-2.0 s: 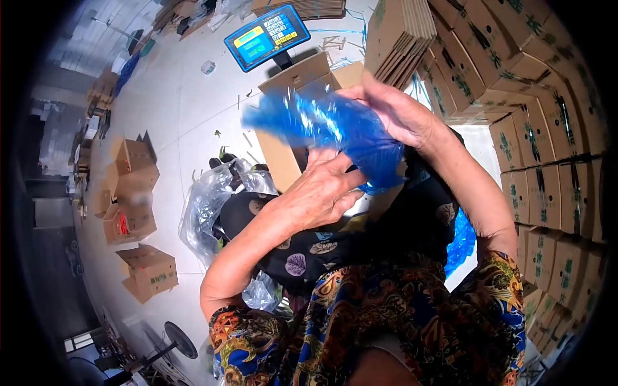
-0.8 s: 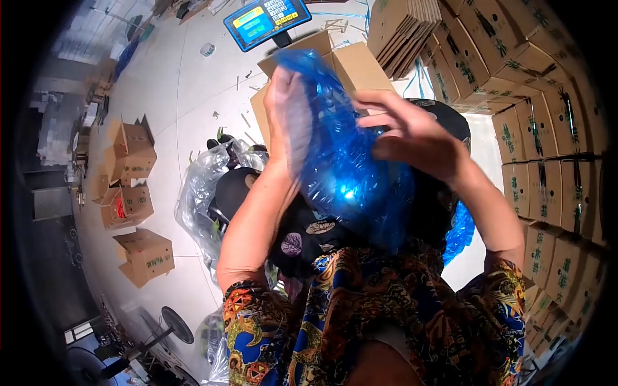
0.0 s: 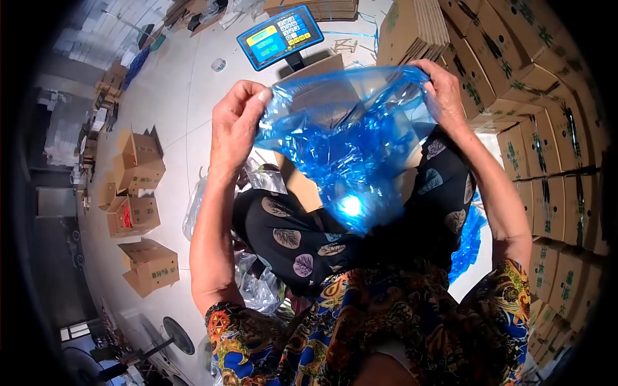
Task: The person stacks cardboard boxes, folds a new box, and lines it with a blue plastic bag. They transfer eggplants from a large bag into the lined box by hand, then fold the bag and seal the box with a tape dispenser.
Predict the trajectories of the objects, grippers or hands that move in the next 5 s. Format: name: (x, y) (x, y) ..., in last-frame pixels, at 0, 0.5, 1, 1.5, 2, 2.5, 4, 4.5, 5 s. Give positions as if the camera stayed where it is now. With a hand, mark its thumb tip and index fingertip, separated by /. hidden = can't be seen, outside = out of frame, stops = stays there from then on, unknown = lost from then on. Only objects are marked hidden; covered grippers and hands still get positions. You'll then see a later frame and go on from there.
blue plastic bag: (348, 145) (349, 138) (332, 130) (322, 121) (336, 130) (332, 115) (335, 147) stops
open cardboard box: (343, 135) (343, 135) (343, 135) (343, 135) (343, 135) (343, 135) (337, 149) (343, 155) (334, 148)
left hand: (267, 95)/(268, 99) (238, 130)/(241, 124) (234, 110)/(239, 107) (235, 85)/(241, 92) (268, 154)/(272, 155) (312, 164)/(316, 135) (285, 167)/(271, 143) (286, 178)/(285, 159) (270, 176)/(277, 169)
right hand: (422, 79)/(411, 67) (436, 63)/(428, 56) (413, 57)/(405, 58) (376, 39)/(382, 49) (419, 101)/(423, 102) (373, 148)/(359, 122) (376, 204)/(374, 195) (308, 141)/(318, 136) (312, 116)/(329, 119)

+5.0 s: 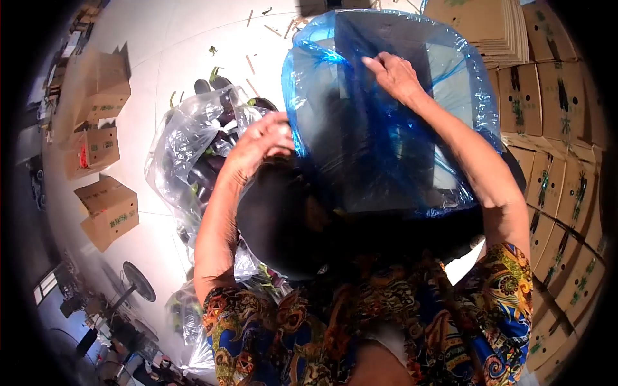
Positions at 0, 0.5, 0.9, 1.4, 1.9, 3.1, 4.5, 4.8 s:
blue plastic bag: (386, 114) (391, 119) (387, 120) (389, 116) (388, 93) (366, 101) (376, 99) (376, 99)
open cardboard box: (386, 118) (391, 119) (389, 124) (390, 121) (390, 95) (377, 102) stops
purple eggplant: hidden hidden hidden hidden (197, 186) (197, 210) (386, 128) (367, 91)
purple eggplant: hidden hidden hidden hidden hidden hidden (205, 140) (215, 131)
left hand: (288, 131)/(295, 120) (290, 147)/(288, 147) (288, 149)/(291, 140) (315, 125)/(324, 126) (283, 143)/(287, 141) (178, 212)/(198, 187) (197, 151)/(195, 146) (207, 146)/(199, 128)
right hand: (360, 62)/(374, 71) (372, 181)/(374, 178) (414, 103)/(415, 102) (425, 90)/(448, 59) (434, 95)/(434, 65) (353, 117)/(352, 106) (364, 113)/(372, 98) (345, 69)/(359, 70)

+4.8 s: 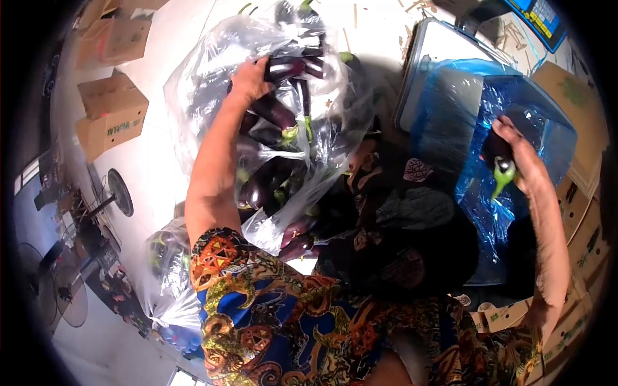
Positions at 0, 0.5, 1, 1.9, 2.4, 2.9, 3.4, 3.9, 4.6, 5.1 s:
purple eggplant: (496, 151) (477, 127) (460, 109) hidden hidden hidden hidden (473, 121) (473, 121) hidden
purple eggplant: (282, 69) (305, 73) (432, 65) (470, 116) (473, 122) stops
purple eggplant: hidden hidden hidden (288, 91) (285, 78) (345, 77) (550, 183) (505, 151) (488, 130) (485, 127)
left hand: (267, 83)/(265, 57) (303, 81)/(305, 73) (446, 76)/(439, 58) (299, 128)/(302, 124) (287, 82)/(272, 77) (327, 135)/(327, 103) (532, 190)/(525, 165) (459, 142)/(459, 131) (402, 148)/(403, 140) (339, 146)/(344, 140)
right hand: (496, 119)/(493, 118) (435, 144)/(457, 115) (461, 131)/(459, 105) (465, 112)/(474, 109) (477, 137)/(487, 133) (502, 160)/(494, 138) (570, 170)/(556, 123) (506, 136)/(519, 120) (490, 133)/(503, 108) (485, 138)/(490, 113)

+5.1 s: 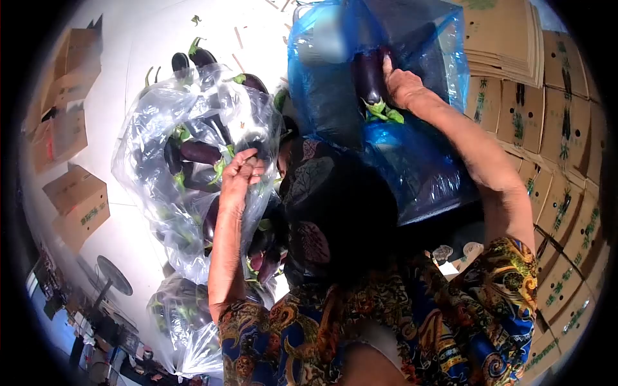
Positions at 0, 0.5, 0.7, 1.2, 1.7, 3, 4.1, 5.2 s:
large clear bag of eggplants: (195, 164) (195, 164) (195, 164) (200, 176) (211, 181) (201, 180) (201, 180) (196, 192)
purple eggplant: hidden hidden hidden hidden (160, 192) (184, 158) (433, 124) hidden
left hand: (252, 159)/(257, 152) (253, 169)/(256, 162) (244, 167)/(247, 160) (182, 158)/(176, 160) (146, 187)/(146, 188) (168, 152)/(181, 150) (334, 101)/(328, 71) (107, 169)/(103, 166)
right hand: (392, 85)/(387, 60) (396, 121)/(393, 118) (377, 119)/(376, 118) (397, 124)/(385, 111) (387, 120)/(381, 107) (390, 120)/(383, 106) (454, 60)/(428, 48) (365, 106)/(365, 80)

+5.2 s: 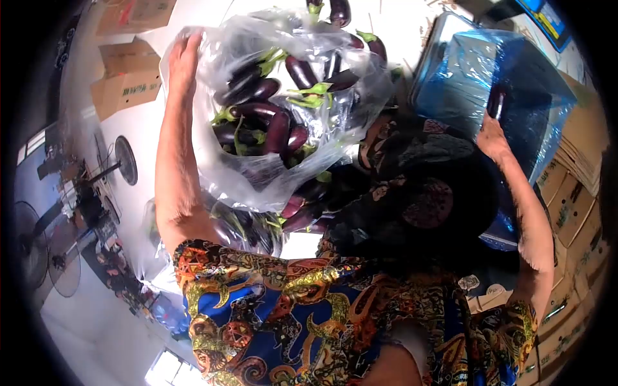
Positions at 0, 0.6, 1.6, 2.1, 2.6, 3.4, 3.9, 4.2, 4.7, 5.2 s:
large clear bag of eggplants: (280, 111) (295, 106) (306, 89) stops
pair of purple eggplants: (248, 89) (248, 89) (266, 74) (333, 31) (572, 205) (485, 148) (481, 141) (483, 139) (475, 136) (484, 146)
left hand: (206, 36)/(197, 35) (239, 56)/(235, 46) (266, 58)/(274, 49) outside (582, 94)/(577, 86) (498, 108)/(483, 114) (498, 121)/(472, 107) (497, 121)/(480, 101) (518, 122)/(516, 116) (345, 126)/(350, 125)
right hand: (472, 126)/(479, 106) (473, 132)/(472, 115) (468, 127)/(468, 113) (487, 126)/(488, 117) (574, 170)/(555, 114) (503, 153)/(503, 150) (480, 165)/(480, 164) (478, 160)/(477, 155) (472, 158)/(471, 147) (473, 166)/(478, 155)

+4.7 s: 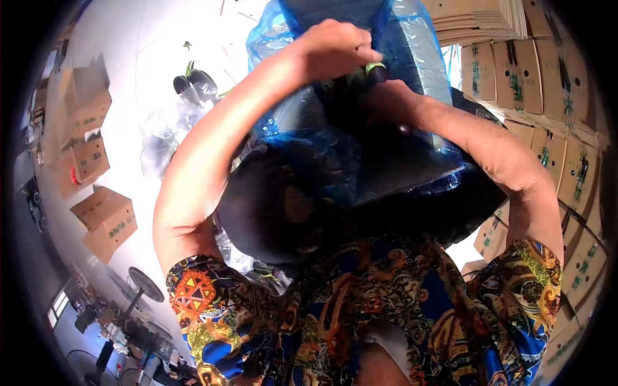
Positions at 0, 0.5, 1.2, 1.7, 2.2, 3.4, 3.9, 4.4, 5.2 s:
pair of purple eggplants: (365, 98) (378, 100) (377, 93) (394, 105) hidden hidden hidden hidden hidden
purple eggplant: (206, 159) (206, 159) (209, 155) (181, 169) (199, 125) (330, 33) (366, 21) (360, 43) (362, 45)
left hand: (366, 58)/(364, 53) (257, 176)/(260, 173) (225, 150)/(205, 165) (172, 187)/(179, 164) (183, 167)/(200, 126) (328, 34)/(317, 13) (371, 23)/(365, 2) (358, 46)/(348, 31) (363, 37)/(355, 25)
right hand: (376, 120)/(371, 110) (380, 126)/(380, 112) (391, 123)/(393, 106) (384, 87)/(380, 57) (326, 65)/(333, 54) (325, 67)/(317, 52) (356, 98)/(354, 80) (364, 91)/(372, 78) (374, 81)/(376, 69)

